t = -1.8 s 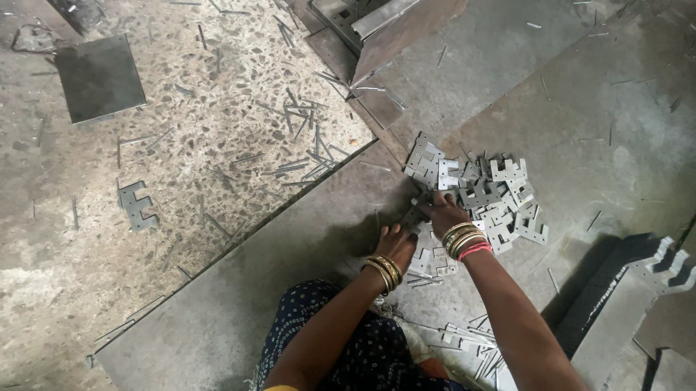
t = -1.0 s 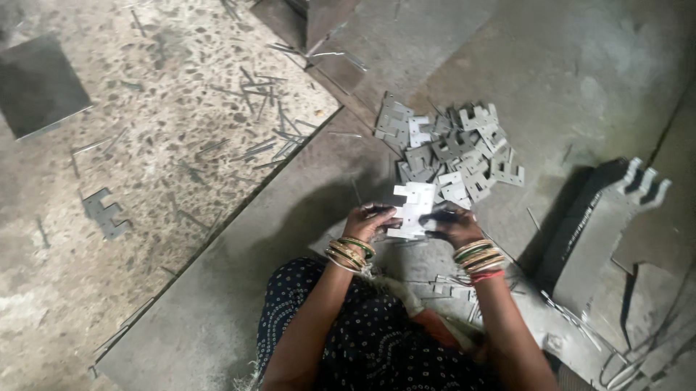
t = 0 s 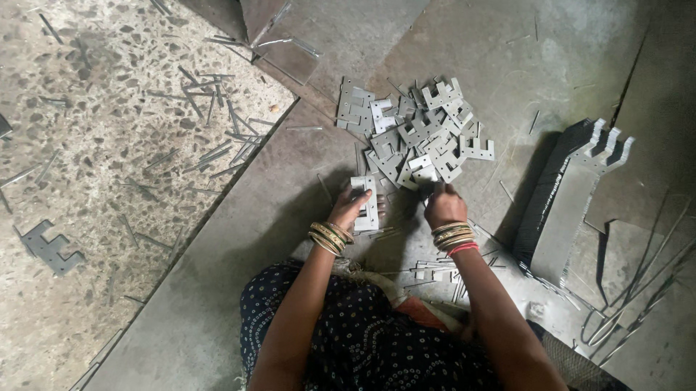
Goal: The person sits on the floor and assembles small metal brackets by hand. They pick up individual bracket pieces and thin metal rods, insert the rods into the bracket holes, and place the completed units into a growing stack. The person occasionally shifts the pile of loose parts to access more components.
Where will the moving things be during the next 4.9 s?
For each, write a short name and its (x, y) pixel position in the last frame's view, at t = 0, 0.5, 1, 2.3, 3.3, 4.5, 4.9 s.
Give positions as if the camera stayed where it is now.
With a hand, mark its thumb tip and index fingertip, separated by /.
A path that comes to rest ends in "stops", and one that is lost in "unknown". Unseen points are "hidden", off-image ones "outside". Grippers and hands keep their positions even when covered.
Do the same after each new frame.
E-shaped metal plate: hidden hidden hidden hidden hidden (443, 202) (402, 213)
left hand: (369, 193)/(370, 188) (372, 188)/(375, 189) (366, 179)/(389, 190) (365, 177)/(376, 179) (375, 191)/(378, 185) (353, 166)/(381, 178) (362, 170)/(376, 173)
right hand: (432, 197)/(435, 188) (435, 199)/(436, 192) (428, 183)/(437, 171) (427, 201)/(436, 176) (434, 181)/(434, 165) (446, 206)/(454, 196) (434, 218)/(431, 201)

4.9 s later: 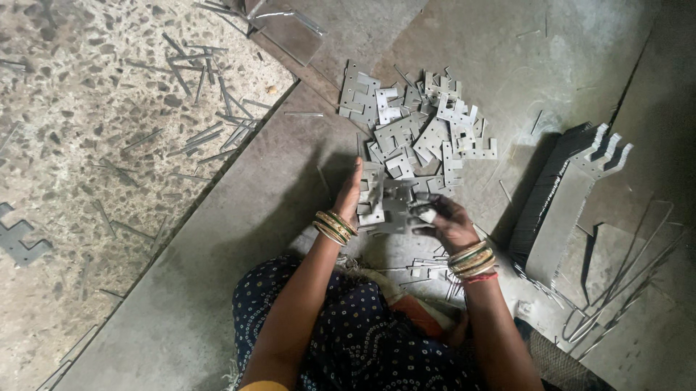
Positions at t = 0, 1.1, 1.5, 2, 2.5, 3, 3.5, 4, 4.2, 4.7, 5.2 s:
E-shaped metal plate: (396, 206) (366, 203) hidden hidden hidden hidden hidden hidden hidden hidden hidden
E-shaped metal plate: (400, 166) (400, 166) (399, 174) (392, 188) (359, 194) hidden hidden hidden hidden hidden hidden
E-shaped metal plate: hidden hidden hidden hidden hidden hidden (400, 164) (388, 178) (371, 193) (369, 188) (367, 195)
left hand: (358, 160)/(371, 163) (353, 159)/(377, 175) (344, 156)/(373, 170) (344, 152)/(366, 165) (340, 152)/(367, 167) (338, 156)/(364, 166) (350, 158)/(369, 164) (355, 158)/(360, 159) (353, 156)/(369, 159) (348, 155)/(366, 155) (352, 158)/(378, 166)
right hand: (428, 214)/(425, 196) (425, 213)/(428, 200) (408, 191)/(423, 168) (405, 188)/(414, 170) (412, 194)/(408, 171) (413, 156)/(410, 130) (402, 169)/(407, 142) (416, 180)/(409, 169) (396, 195)/(389, 186) (390, 212)/(391, 200) (408, 175)/(409, 151)

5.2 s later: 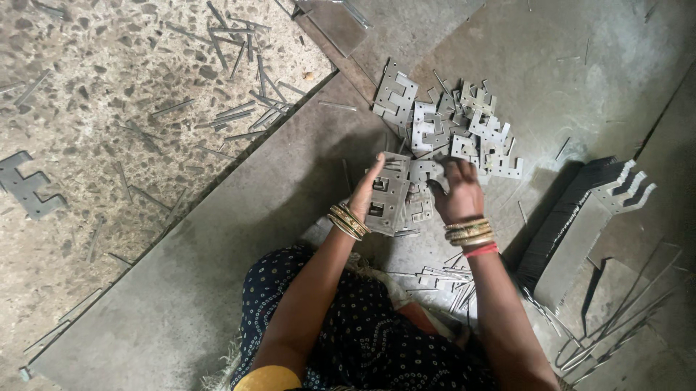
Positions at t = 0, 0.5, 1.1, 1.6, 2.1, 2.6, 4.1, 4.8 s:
E-shaped metal plate: (503, 162) (503, 162) (490, 130) (448, 149) hidden hidden hidden hidden
left hand: (379, 156)/(402, 167) (373, 152)/(388, 159) (392, 165)/(399, 172) (362, 150)/(388, 165) (376, 154)/(393, 166) (393, 159)/(403, 173) (368, 146)/(392, 166) (387, 158)/(398, 170)
right hand: (431, 181)/(436, 157) (428, 188)/(431, 177) (484, 152)/(507, 131) (443, 188)/(457, 173) (438, 172)/(445, 156) (457, 196)/(470, 178) (437, 189)/(445, 180) (410, 189)/(428, 182)

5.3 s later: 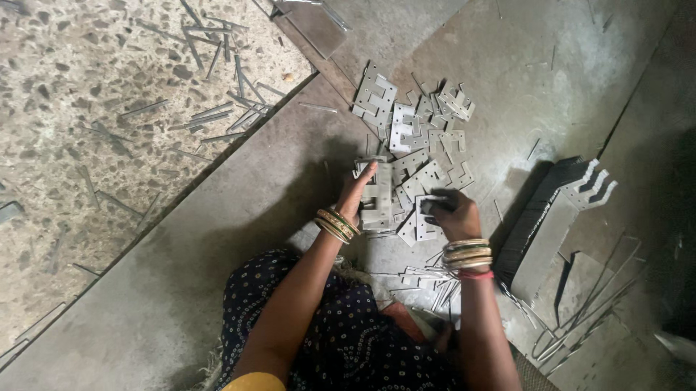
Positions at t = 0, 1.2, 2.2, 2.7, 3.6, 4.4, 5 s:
left hand: (375, 166)/(381, 166) (378, 173)/(388, 180) (362, 162)/(368, 161) (356, 160)/(363, 159) (377, 175)/(386, 180) (375, 176)/(384, 175) (380, 183)/(379, 178)
right hand: (427, 205)/(431, 193) (428, 186)/(427, 172) (417, 181)/(410, 156) (416, 186)/(411, 157) (426, 198)/(426, 192) (429, 208)/(432, 199) (429, 238)/(430, 231)

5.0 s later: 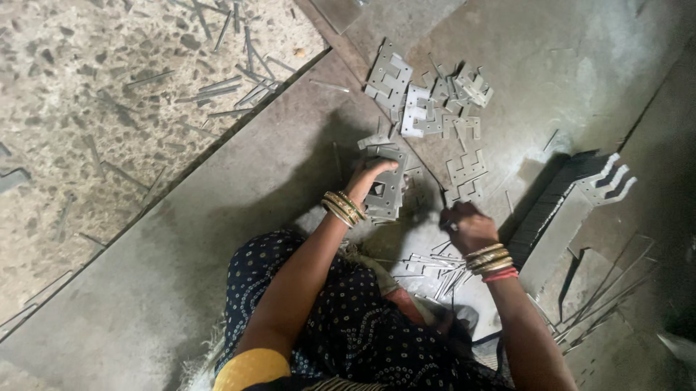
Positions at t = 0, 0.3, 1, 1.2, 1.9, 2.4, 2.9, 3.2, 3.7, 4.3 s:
stack of E-shaped metal plates: (385, 184) (383, 184) (387, 177) (384, 183) (376, 179) (376, 178) (382, 179) (376, 194) (454, 220) (549, 247)
E-shaped metal plate: (431, 217) (392, 186) (388, 179) hidden hidden hidden hidden hidden hidden hidden
E-shaped metal plate: hidden hidden hidden hidden (404, 167) (404, 166) (427, 174) (437, 183) (539, 222) hidden
left hand: (394, 165)/(392, 160) (388, 156)/(394, 155) (390, 152)/(388, 147) (388, 157)/(393, 162) (386, 161)/(382, 155) (386, 158)/(384, 154) (391, 159)/(388, 151) (386, 177)/(386, 174) (468, 206)/(464, 206) (558, 264)/(559, 236)
right hand: (440, 225)/(441, 217) (440, 198)/(454, 182) (436, 190)/(441, 188) (449, 188)/(461, 176) (469, 186)/(468, 174) (398, 177)/(408, 160) (442, 179)/(449, 167) (445, 187)/(451, 173) (515, 237)/(523, 213) (545, 265)/(556, 256)

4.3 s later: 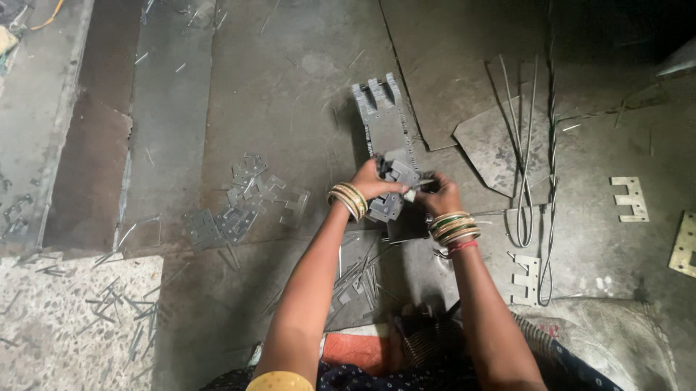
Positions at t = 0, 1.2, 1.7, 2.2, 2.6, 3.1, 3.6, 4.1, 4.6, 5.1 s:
stack of E-shaped metal plates: (394, 185) (400, 193) (392, 202) (393, 197) (401, 196) (401, 174) (371, 104) (351, 117) stops
E-shaped metal plate: (295, 207) (295, 207) (295, 207) (295, 207) (295, 207) (295, 207) (295, 207) (277, 228) (261, 248) (246, 266)
left hand: (405, 191)/(395, 166) (405, 208)/(398, 180) (348, 171)/(366, 164) (353, 167)/(377, 162) (372, 173)/(384, 170) (343, 247)/(338, 237) (239, 314)/(235, 309) (224, 282)/(224, 279) (224, 266)/(242, 264) (187, 269)/(205, 258)
right hand: (412, 195)/(419, 176) (408, 211)/(407, 173) (403, 215)/(411, 171) (404, 218)/(414, 169) (410, 214)/(415, 167) (409, 189)/(401, 150) (373, 138)/(370, 108) (284, 228)/(261, 213) (263, 244)/(265, 238) (231, 188)/(213, 170)

